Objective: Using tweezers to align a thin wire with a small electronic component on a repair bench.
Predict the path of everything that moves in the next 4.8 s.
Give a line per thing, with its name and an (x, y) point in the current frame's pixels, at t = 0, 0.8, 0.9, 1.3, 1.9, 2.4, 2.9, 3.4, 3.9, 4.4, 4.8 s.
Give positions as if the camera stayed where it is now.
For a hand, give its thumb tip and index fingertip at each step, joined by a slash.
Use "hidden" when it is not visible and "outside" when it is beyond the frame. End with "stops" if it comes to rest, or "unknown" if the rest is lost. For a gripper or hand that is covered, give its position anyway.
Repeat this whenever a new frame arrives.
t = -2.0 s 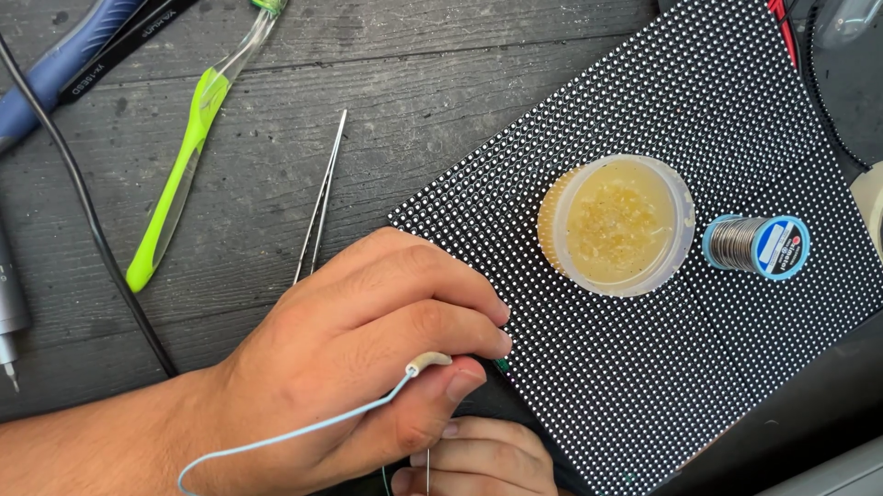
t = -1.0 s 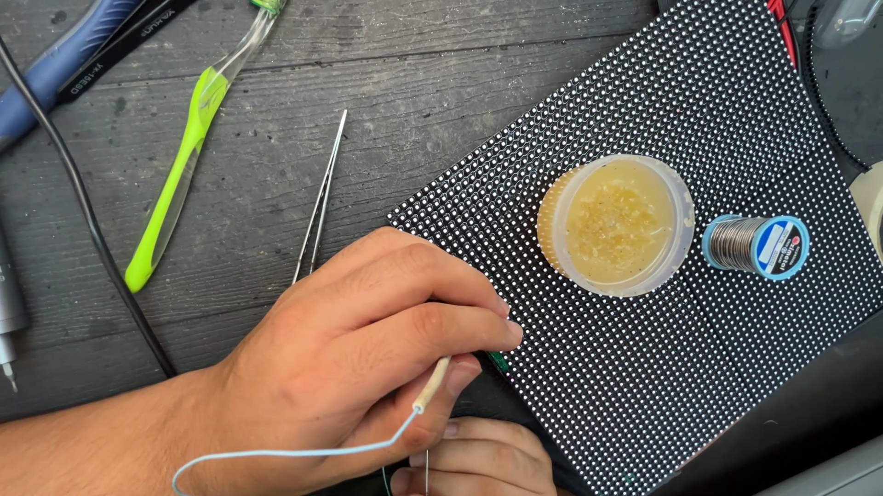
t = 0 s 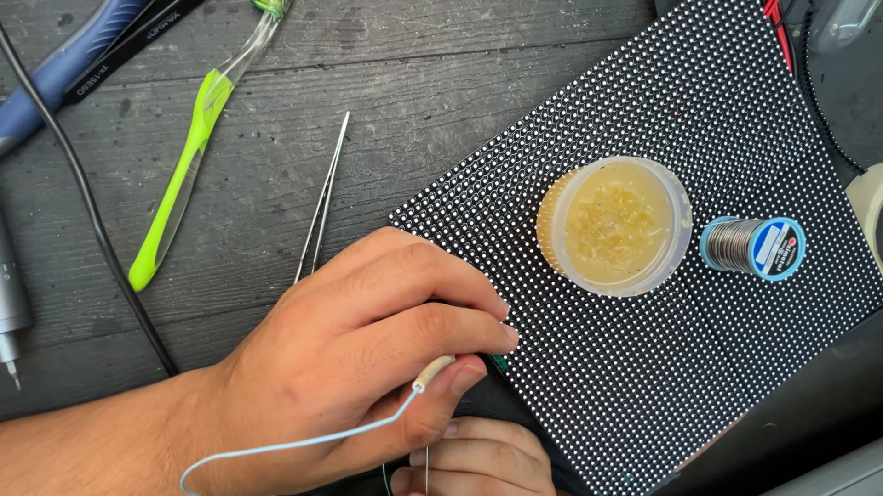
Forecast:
light blue test lead with two cream needle probes: (418, 387) (420, 403) (420, 405) (420, 410) (419, 417) (418, 402) (415, 386) (415, 383) (427, 419) (431, 430) (425, 437)

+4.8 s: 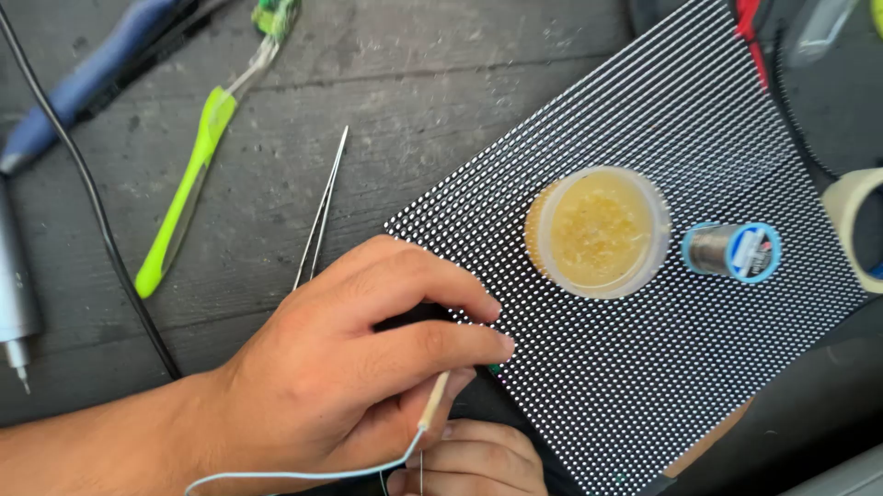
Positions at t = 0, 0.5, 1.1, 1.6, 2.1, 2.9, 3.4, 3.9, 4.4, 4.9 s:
light blue test lead with two cream needle probes: (422, 427) outside outside outside outside (225, 462) (289, 375) (305, 344) (319, 338) (322, 327)
black LED matrix panel: (646, 256) (646, 256) (646, 256) (646, 256) (646, 256) (598, 251) (562, 223) (527, 200) (482, 178) (482, 178)
left hand: (460, 357)/(505, 348) outside unknown
right hand: (421, 493)/(398, 479) outside outside outside outside (539, 453)/(505, 411) (473, 375)/(432, 362) (461, 360)/(428, 327) (469, 350)/(423, 336) (496, 338)/(436, 337)

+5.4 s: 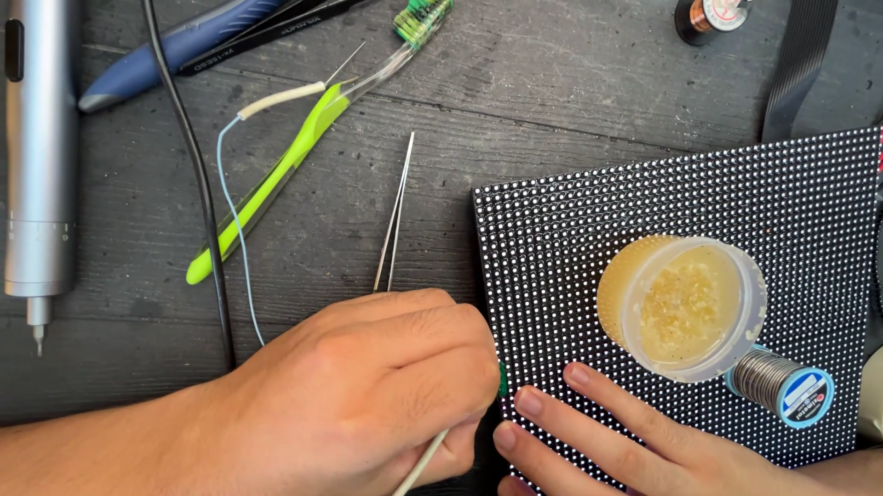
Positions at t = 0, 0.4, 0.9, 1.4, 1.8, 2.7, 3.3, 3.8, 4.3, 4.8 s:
light blue test lead with two cream needle probes: (415, 471) (416, 471) (415, 471) (414, 473) (412, 474) (412, 473) (410, 473) (411, 474) (407, 474) outside
left hand: (485, 387)/(442, 417) (479, 381)/(438, 414) (477, 382)/(431, 418) (469, 376)/(430, 416) (469, 377)/(431, 418) (474, 380)/(434, 417) (470, 378)/(432, 418) (469, 376)/(437, 417) (470, 378)/(437, 419) (501, 463)/(448, 450)
right hand: (574, 483)/(504, 458) (569, 476)/(504, 457) (563, 476)/(502, 456) (566, 475)/(501, 454) (567, 473)/(501, 458) (570, 478)/(502, 461) (571, 480)/(499, 462) (568, 473)/(501, 455) (567, 476)/(499, 458) outside

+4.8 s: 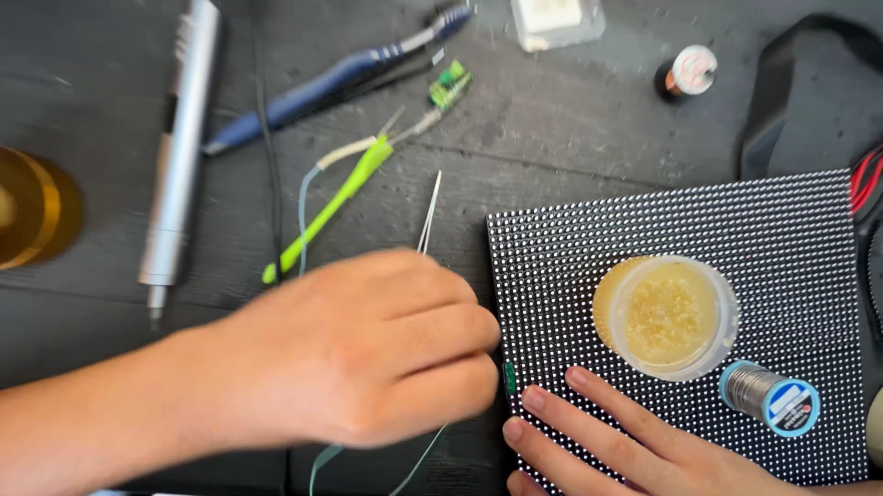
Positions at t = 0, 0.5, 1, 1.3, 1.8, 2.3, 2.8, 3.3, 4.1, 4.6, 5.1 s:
light blue test lead with two cream needle probes: (326, 455) (282, 412) (368, 417) stops
silver perforated tweezers: (426, 231) (426, 231) (426, 231) (416, 242) (404, 173) (451, 362) (454, 379) (452, 387) stops
left hand: (488, 363)/(456, 366) (253, 200)/(326, 137) (463, 364)/(398, 294) (408, 309)/(417, 263) (417, 271)/(437, 233) (502, 372)/(507, 365) (506, 355)/(501, 357) (510, 351)/(507, 358) (505, 348)/(504, 357) stops
right hand: (550, 463)/(497, 457) outside outside outside (551, 492)/(516, 486) (563, 463)/(514, 454) (578, 472)/(514, 442) (574, 487)/(514, 433) stops

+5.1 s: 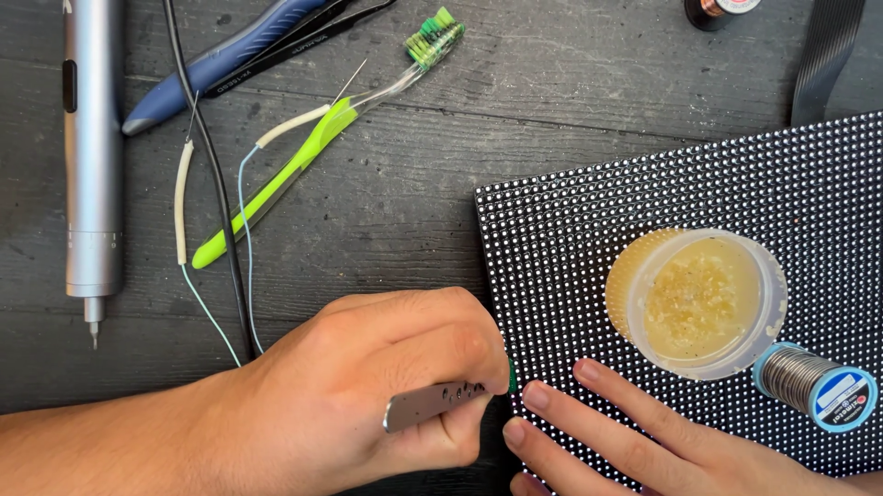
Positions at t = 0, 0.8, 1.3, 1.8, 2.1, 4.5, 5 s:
silver perforated tweezers: (440, 400) (440, 400) (439, 400) (439, 402) (438, 404) outside outside
left hand: (490, 383)/(493, 391) (494, 386)/(495, 390) (492, 382)/(495, 390) (491, 387)/(493, 391) (491, 385)/(492, 389) outside (380, 494)/outside
right hand: outside/(519, 456) outside/(515, 454) outside/(517, 451) outside/(516, 453) outside/(513, 456) outside outside

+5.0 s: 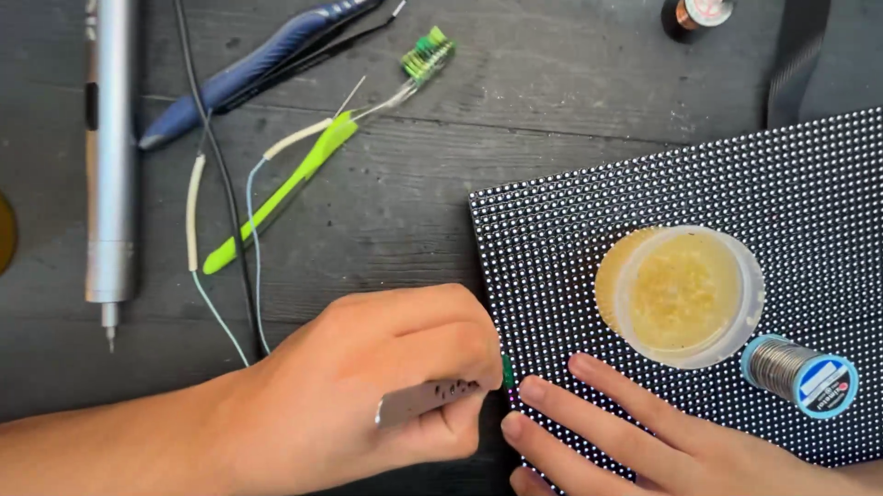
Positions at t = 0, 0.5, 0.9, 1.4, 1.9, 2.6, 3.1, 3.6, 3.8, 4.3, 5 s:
silver perforated tweezers: (433, 395) (503, 362) (518, 352) (519, 349) (519, 350) (519, 349) (518, 346) (517, 350) stops
left hand: (478, 370)/(480, 391) (554, 346)/(554, 358) (570, 340)/(568, 349) (572, 339)/(568, 346) (572, 338)/(571, 347) (570, 337)/(569, 346) stops

